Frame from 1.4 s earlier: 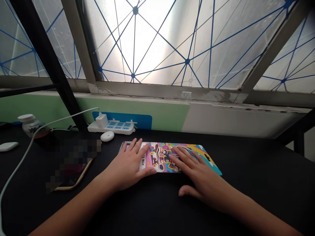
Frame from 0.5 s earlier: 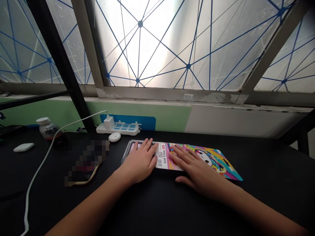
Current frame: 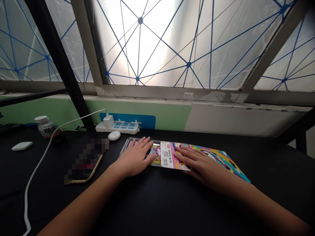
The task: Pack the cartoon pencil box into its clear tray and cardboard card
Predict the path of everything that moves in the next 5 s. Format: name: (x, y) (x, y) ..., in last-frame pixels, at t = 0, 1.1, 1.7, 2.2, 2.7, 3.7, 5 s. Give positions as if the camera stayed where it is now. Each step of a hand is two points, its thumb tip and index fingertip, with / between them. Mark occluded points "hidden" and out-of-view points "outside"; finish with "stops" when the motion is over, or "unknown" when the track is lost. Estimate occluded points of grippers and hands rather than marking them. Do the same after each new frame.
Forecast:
colorful printed cardboard card: (200, 160) (229, 151) (167, 184) (164, 167) stops
clear plastic tray: (154, 155) (154, 148) (163, 152) (166, 153) stops
cartoon pencil box: (154, 155) (151, 149) (161, 153) (161, 152) (161, 152) (168, 190) (171, 188)
left hand: (157, 155)/(154, 142) (148, 149)/(146, 139) (158, 151)/(158, 145) (153, 147)/(154, 142) (153, 150)/(151, 141) (138, 198)/(145, 181) (140, 195)/(140, 181)
right hand: (186, 169)/(174, 155) (218, 155)/(195, 144) (144, 208)/(136, 182) (163, 162)/(162, 165) (174, 157)/(172, 146) (209, 210)/(197, 198) (208, 181)/(200, 167)

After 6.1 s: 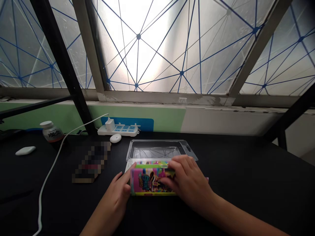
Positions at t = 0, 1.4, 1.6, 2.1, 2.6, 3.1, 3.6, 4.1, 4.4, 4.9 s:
colorful printed cardboard card: (160, 162) (160, 162) (160, 162) (167, 176) (174, 179) (181, 185) (190, 163) (205, 163) (208, 161) (199, 167)
clear plastic tray: (161, 150) (161, 150) (161, 150) (163, 148) (150, 143) (148, 146) (146, 151) (149, 152) (151, 152) (158, 154)
cartoon pencil box: (166, 180) (165, 143) (161, 150) (159, 150) (145, 146) (144, 150) (143, 156) (144, 157) (144, 157) (153, 161)
left hand: (133, 183)/(136, 163) (150, 153)/(140, 134) (146, 153)/(138, 140) (168, 153)/(163, 141) (150, 149)/(148, 139) (150, 151)/(148, 143) (154, 155)/(151, 145) (154, 157)/(153, 145) (154, 158)/(153, 146) (168, 164)/(167, 152)
right hand: (162, 178)/(167, 169) (194, 157)/(192, 142) (184, 155)/(180, 144) (178, 190)/(170, 180) (181, 175)/(179, 169) (186, 162)/(194, 162) (187, 150)/(187, 147) (191, 152)/(191, 153) (196, 150)/(196, 149) (185, 154)/(187, 155)

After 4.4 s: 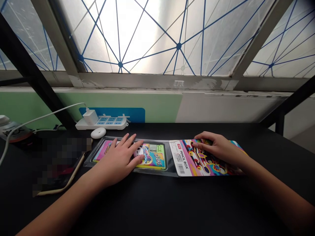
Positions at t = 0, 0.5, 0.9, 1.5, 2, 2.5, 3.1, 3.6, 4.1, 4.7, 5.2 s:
colorful printed cardboard card: (209, 158) (198, 166) (207, 164) (185, 155) (191, 160) (208, 161) (212, 163) (196, 163) (182, 162) (159, 162) (161, 153)
clear plastic tray: (133, 156) (141, 164) (150, 164) (134, 162) (148, 162) (147, 158) (148, 159) (151, 161) (134, 162) (147, 151) (158, 142)
cartoon pencil box: (131, 155) (140, 162) (151, 162) (137, 158) (142, 161) (142, 157) (144, 159) (149, 162) (134, 160) (149, 149) (161, 140)
left hand: (144, 156)/(143, 141) (159, 166)/(159, 148) (134, 135)/(138, 133) (123, 130)/(130, 128) (144, 158)/(145, 142) (145, 157)/(146, 142) (147, 161)/(149, 144) (154, 151)/(157, 137) (110, 123)/(127, 124) (135, 141)/(136, 137) (138, 144)/(134, 144)
right hand: (194, 143)/(193, 142) (181, 149)/(183, 149) (191, 151)/(190, 146) (154, 151)/(153, 137) (184, 150)/(189, 151) (186, 143)/(186, 147) (185, 147)/(185, 149) (169, 147)/(169, 143) (158, 160)/(156, 139) (159, 151)/(159, 139) (190, 148)/(196, 148)

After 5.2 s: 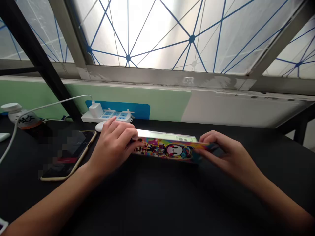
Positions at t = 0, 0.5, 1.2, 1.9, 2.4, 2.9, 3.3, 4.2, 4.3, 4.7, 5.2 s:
colorful printed cardboard card: (165, 151) (163, 157) (164, 167) (167, 136) (165, 147) (157, 153) (158, 152) (181, 154) (183, 152) (185, 152) (193, 156)
clear plastic tray: (162, 139) (163, 145) (163, 151) (167, 152) (164, 155) hidden hidden (139, 147) (138, 148) (141, 148) (144, 149)
cartoon pencil box: (165, 138) (163, 145) (161, 150) (166, 152) (163, 154) hidden hidden hidden hidden hidden (143, 149)
left hand: (141, 140)/(137, 139) (143, 156)/(139, 154) (145, 161)/(145, 136) (146, 148)/(145, 128) (143, 159)/(146, 148) (147, 169)/(149, 145) (151, 169)/(147, 136) (154, 166)/(149, 134) (154, 165)/(149, 133) unknown
right hand: (197, 149)/(203, 149) (191, 163)/(199, 159) (185, 159)/(184, 134) (189, 162)/(191, 132) (187, 161)/(182, 152) (175, 170)/(168, 156) (180, 182)/(168, 153) (178, 180)/(167, 151) (183, 177)/(172, 152) (180, 177)/(171, 150) (191, 176)/(179, 153)

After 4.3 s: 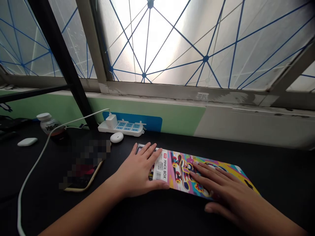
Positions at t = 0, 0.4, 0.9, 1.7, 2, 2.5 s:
colorful printed cardboard card: (201, 175) (201, 174) (211, 181) (232, 183) (251, 177) (176, 206)
clear plastic tray: (153, 165) (155, 166) (158, 167) (147, 159) (149, 157) (163, 163)
cartoon pencil box: hidden hidden (157, 167) (147, 158) (148, 156) (163, 163)
right hand: (202, 205)/(188, 173) (196, 202)/(187, 171) (210, 203)/(195, 175) (202, 182)/(187, 167) (231, 174)/(208, 154) (143, 233)/(137, 207)

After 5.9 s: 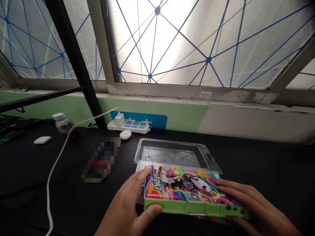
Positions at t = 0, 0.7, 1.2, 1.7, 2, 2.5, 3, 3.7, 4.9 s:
colorful printed cardboard card: (180, 187) (180, 187) (180, 187) (180, 187) (180, 187) (180, 187) (180, 187) (198, 204) (239, 180)
clear plastic tray: (175, 155) (175, 155) (175, 155) (175, 155) (175, 155) (175, 155) (175, 155) (171, 151) (172, 160)
cartoon pencil box: (187, 191) (184, 196) (188, 197) (189, 200) (189, 193) (187, 172) (175, 155) (166, 149) (165, 158)
left hand: (154, 205)/(151, 171) (152, 211)/(147, 167) (149, 196)/(149, 168) (151, 202)/(147, 170) (141, 189)/(144, 169) (155, 172)/(148, 147) (160, 156)/(150, 143) (170, 149)/(165, 138) (169, 159)/(168, 146)
right hand: (230, 210)/(221, 186) (186, 187)/(184, 179) (187, 188)/(189, 181) (238, 231)/(222, 191) (235, 203)/(224, 181) (230, 196)/(226, 171) (202, 164)/(197, 156) (190, 214)/(179, 184) (222, 161)/(225, 164)

